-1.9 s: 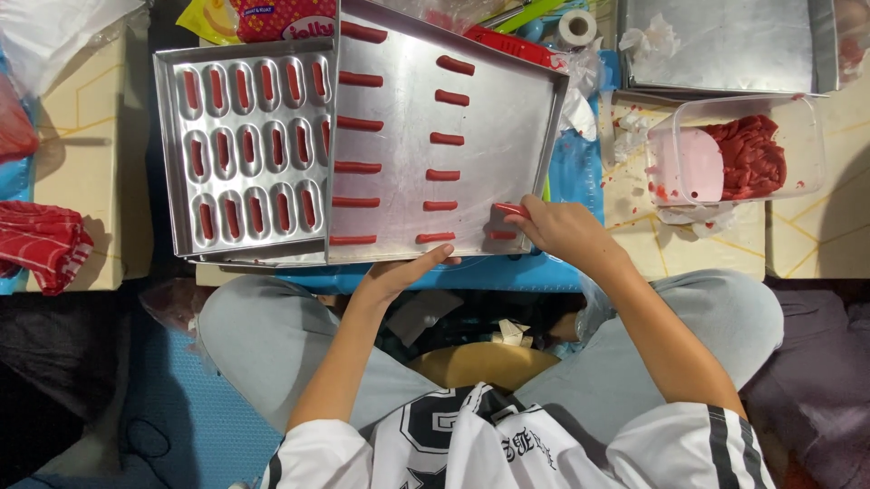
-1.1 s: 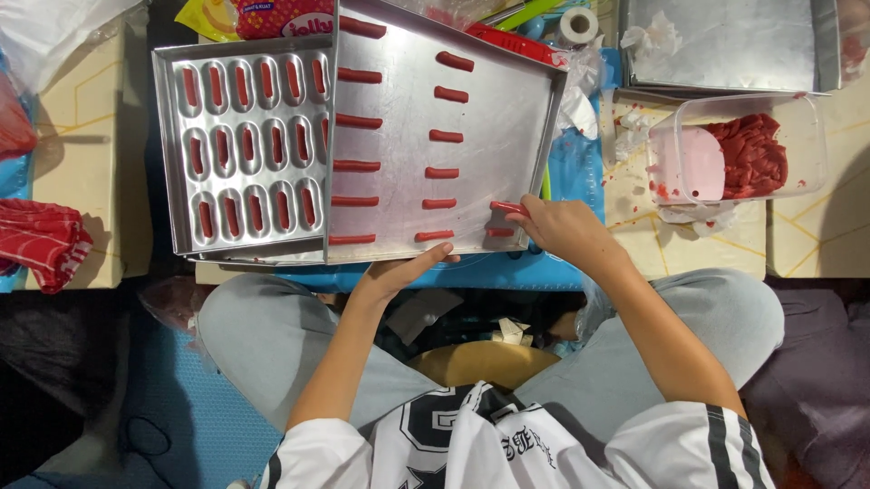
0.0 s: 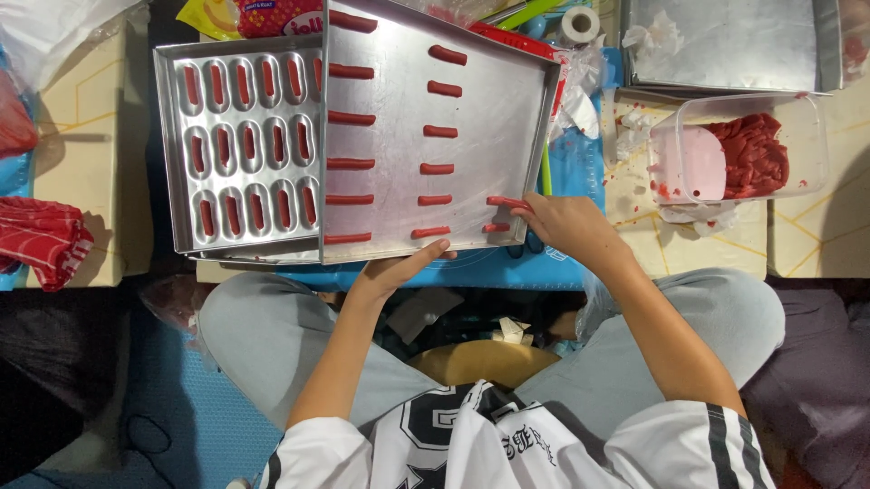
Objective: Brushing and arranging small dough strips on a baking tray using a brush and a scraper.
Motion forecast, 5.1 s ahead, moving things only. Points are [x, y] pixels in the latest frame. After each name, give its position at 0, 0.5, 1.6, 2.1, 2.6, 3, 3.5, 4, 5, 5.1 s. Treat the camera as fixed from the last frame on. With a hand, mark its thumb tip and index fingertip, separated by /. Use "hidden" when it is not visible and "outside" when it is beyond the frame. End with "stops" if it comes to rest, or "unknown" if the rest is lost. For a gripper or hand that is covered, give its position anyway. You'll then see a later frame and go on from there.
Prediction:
flat metal baking tray: [430, 132] [427, 130] [408, 126] [432, 133] [443, 138] [448, 142] [458, 149] stops
clear piping bag of red dough: [559, 232] [558, 231] [577, 228] [578, 232] [573, 235] [572, 236] [564, 238] stops
left hand: [449, 251]/[437, 223] [447, 251]/[435, 224] [443, 238]/[425, 215] [445, 252]/[432, 234] [458, 252]/[443, 236] [459, 255]/[443, 238] stops
right hand: [518, 209]/[528, 207] [518, 207]/[532, 208] [548, 190]/[556, 192] [556, 192]/[554, 189] [550, 192]/[550, 194] [541, 189]/[548, 193] [524, 198]/[538, 206] [519, 205]/[531, 208] stops

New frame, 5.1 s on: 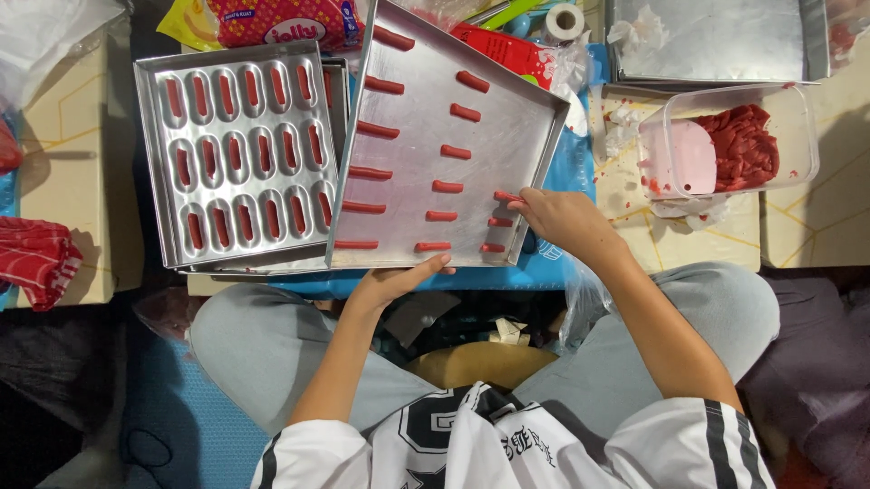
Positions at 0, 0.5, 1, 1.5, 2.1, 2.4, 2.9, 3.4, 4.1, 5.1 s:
flat metal baking tray: [446, 148] [444, 147] [443, 146] [442, 146] [436, 141] [402, 129] [413, 134] stops
clear piping bag of red dough: [557, 236] [557, 237] [557, 237] [559, 236] [571, 235] [581, 229] [579, 228] [574, 232] [576, 223] [569, 218]
left hand: [450, 263]/[441, 245] [447, 267]/[438, 244] [448, 268]/[437, 244] [446, 269]/[436, 247] [439, 265]/[432, 249] [437, 232]/[418, 215] [442, 234]/[423, 219] [434, 239]/[417, 221] [438, 236]/[422, 218] [430, 238]/[413, 219]
right hand: [514, 204]/[530, 206] [515, 201]/[531, 211] [515, 201]/[532, 209] [518, 201]/[532, 211] [527, 197]/[540, 205] [552, 198]/[561, 175] [571, 187]/[586, 194] [562, 191]/[574, 195] [574, 182]/[565, 191] [568, 174]/[562, 185]

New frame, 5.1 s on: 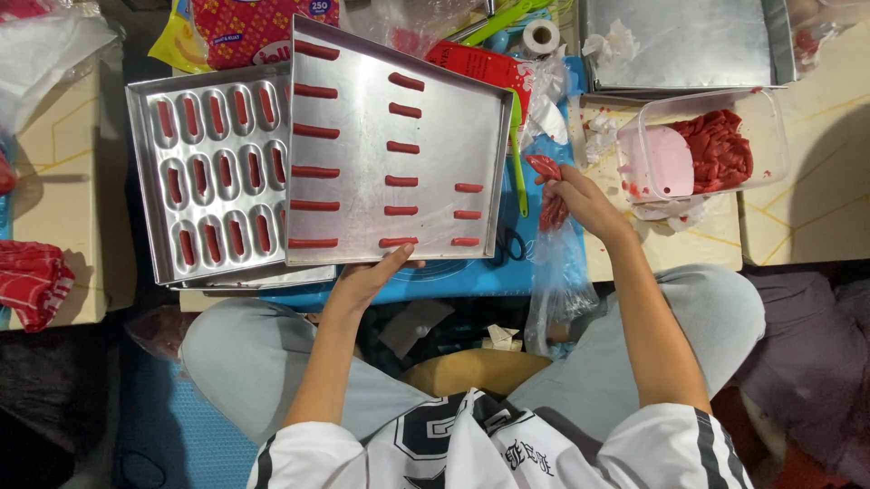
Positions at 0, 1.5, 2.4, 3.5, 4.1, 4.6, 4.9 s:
flat metal baking tray: [396, 148] [431, 170] [441, 171] [437, 169] stops
clear piping bag of red dough: [553, 224] [543, 240] [554, 249] stops
left hand: [416, 249]/[400, 231] [442, 270]/[429, 255] [446, 275]/[433, 256] [445, 278]/[431, 255] [442, 279]/[430, 257] [448, 273]/[431, 248] [445, 273]/[430, 251]
right hand: [550, 182]/[545, 192] [527, 199]/[530, 194] [513, 196]/[527, 205] [511, 197]/[526, 211] [513, 194]/[525, 213] [512, 196]/[528, 215] [514, 196]/[531, 217]

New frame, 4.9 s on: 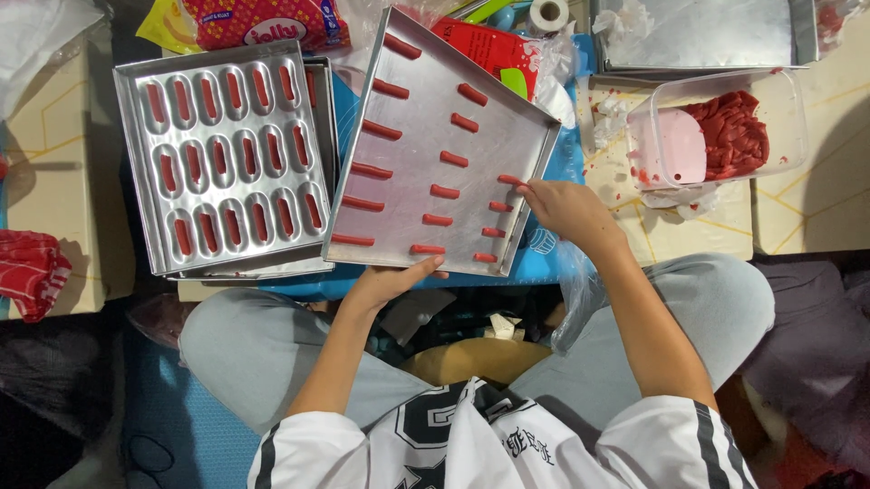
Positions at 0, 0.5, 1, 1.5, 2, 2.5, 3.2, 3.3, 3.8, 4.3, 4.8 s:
flat metal baking tray: [439, 153] [436, 152] [432, 152] [421, 153] [429, 154] [434, 155] [434, 165] [433, 163] [440, 165] [446, 169] [447, 167]
clear piping bag of red dough: [560, 238] [572, 237] [576, 230] [570, 225] [565, 226] [568, 226] [580, 236] [579, 239] [572, 234] [577, 235] [578, 239]
left hand: [451, 263]/[435, 240] [441, 259]/[429, 237] [430, 253]/[427, 231] [425, 241]/[426, 219] [428, 247]/[428, 233] [433, 251]/[429, 236] [424, 246]/[429, 232] [425, 244]/[432, 228] [424, 248]/[429, 229] [421, 255]/[428, 231] [422, 262]/[425, 235]
right hand: [522, 185]/[539, 206] [534, 188]/[555, 203] [561, 186]/[572, 189] [559, 182]/[568, 187] [560, 180]/[560, 186] [557, 183]/[555, 189] [545, 188]/[564, 187] [540, 181]/[556, 185] [546, 170]/[555, 177] [551, 175]/[565, 184] [541, 186]/[562, 192]

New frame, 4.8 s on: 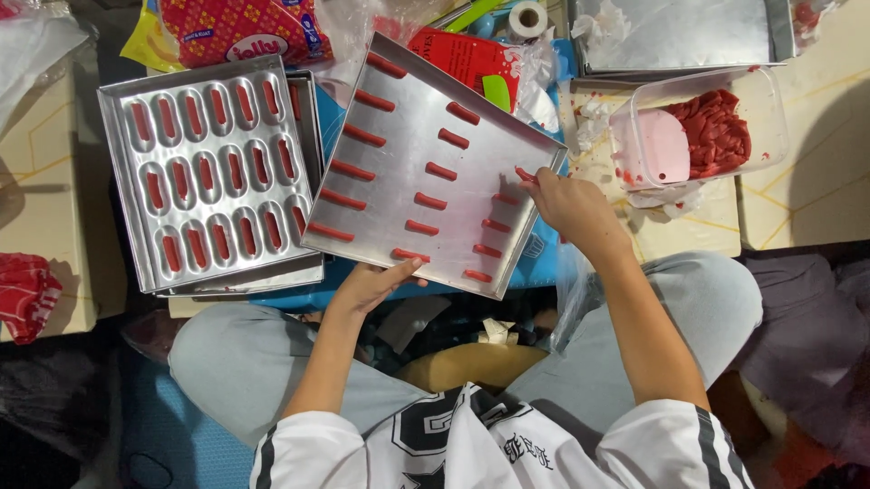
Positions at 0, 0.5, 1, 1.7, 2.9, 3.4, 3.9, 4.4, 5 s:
flat metal baking tray: [434, 173] [435, 172] [436, 171] [434, 170] [396, 156] stops
clear piping bag of red dough: [565, 238] [564, 238] [565, 236] [566, 236] [567, 228] [566, 227] [562, 215] stops
left hand: [413, 268]/[415, 241] [420, 269]/[420, 246] [419, 272]/[417, 245] [420, 269]/[417, 240] [401, 234]/[400, 243] [398, 237]/[398, 224] [398, 236]/[398, 224] [401, 234]/[395, 244] [401, 238]/[401, 231]
right hand: [526, 187]/[548, 192] [523, 188]/[543, 191] [528, 187]/[546, 193] [528, 184]/[545, 195] [561, 196]/[567, 189] [558, 193]/[559, 195] [559, 174]/[553, 177] stops

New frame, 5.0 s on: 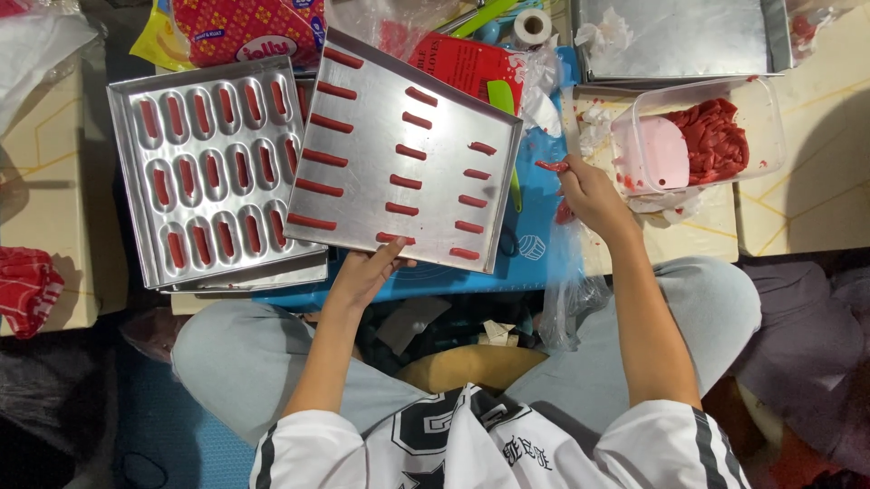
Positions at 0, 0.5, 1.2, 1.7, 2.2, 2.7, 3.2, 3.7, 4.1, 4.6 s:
flat metal baking tray: [404, 156] [403, 156] [404, 156] [406, 156] [411, 160] [416, 162] [427, 169] [435, 172] stops
clear piping bag of red dough: [565, 217] [560, 220] [559, 219] [564, 220] [555, 222] [555, 222] [557, 228] [566, 233] stops
left hand: [402, 238]/[403, 231] [403, 239]/[405, 225] [401, 241]/[401, 219] [402, 244]/[398, 219] [405, 245]/[402, 220] [410, 245]/[411, 233] [418, 254]/[417, 245] [417, 261]/[419, 244] [418, 264]/[420, 245] [417, 269]/[416, 247]
right hand: [565, 173]/[554, 178] [560, 174]/[549, 175] [562, 181]/[551, 180] [560, 162]/[560, 178] [558, 167]/[557, 175] [560, 169]/[554, 172] [547, 172]/[556, 176] [541, 172]/[555, 182] [534, 182]/[556, 185] [531, 182]/[554, 185]

